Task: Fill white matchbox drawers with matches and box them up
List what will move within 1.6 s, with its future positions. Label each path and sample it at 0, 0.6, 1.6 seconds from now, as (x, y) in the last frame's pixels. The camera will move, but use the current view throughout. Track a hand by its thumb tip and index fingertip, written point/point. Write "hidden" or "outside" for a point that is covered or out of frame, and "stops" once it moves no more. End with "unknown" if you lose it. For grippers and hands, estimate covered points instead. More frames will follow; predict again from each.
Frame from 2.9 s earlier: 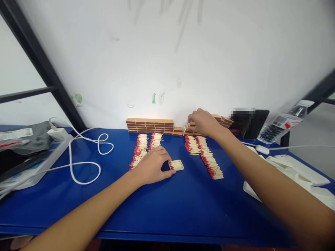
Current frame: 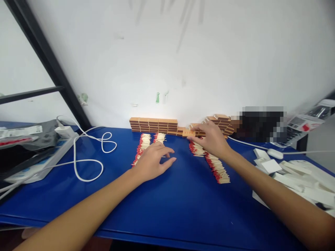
orange-brown matchbox sleeve: (189, 133) (181, 127) (182, 126)
right hand: (188, 138)/(191, 134) (183, 127)/(181, 127) (191, 119)/(193, 119)

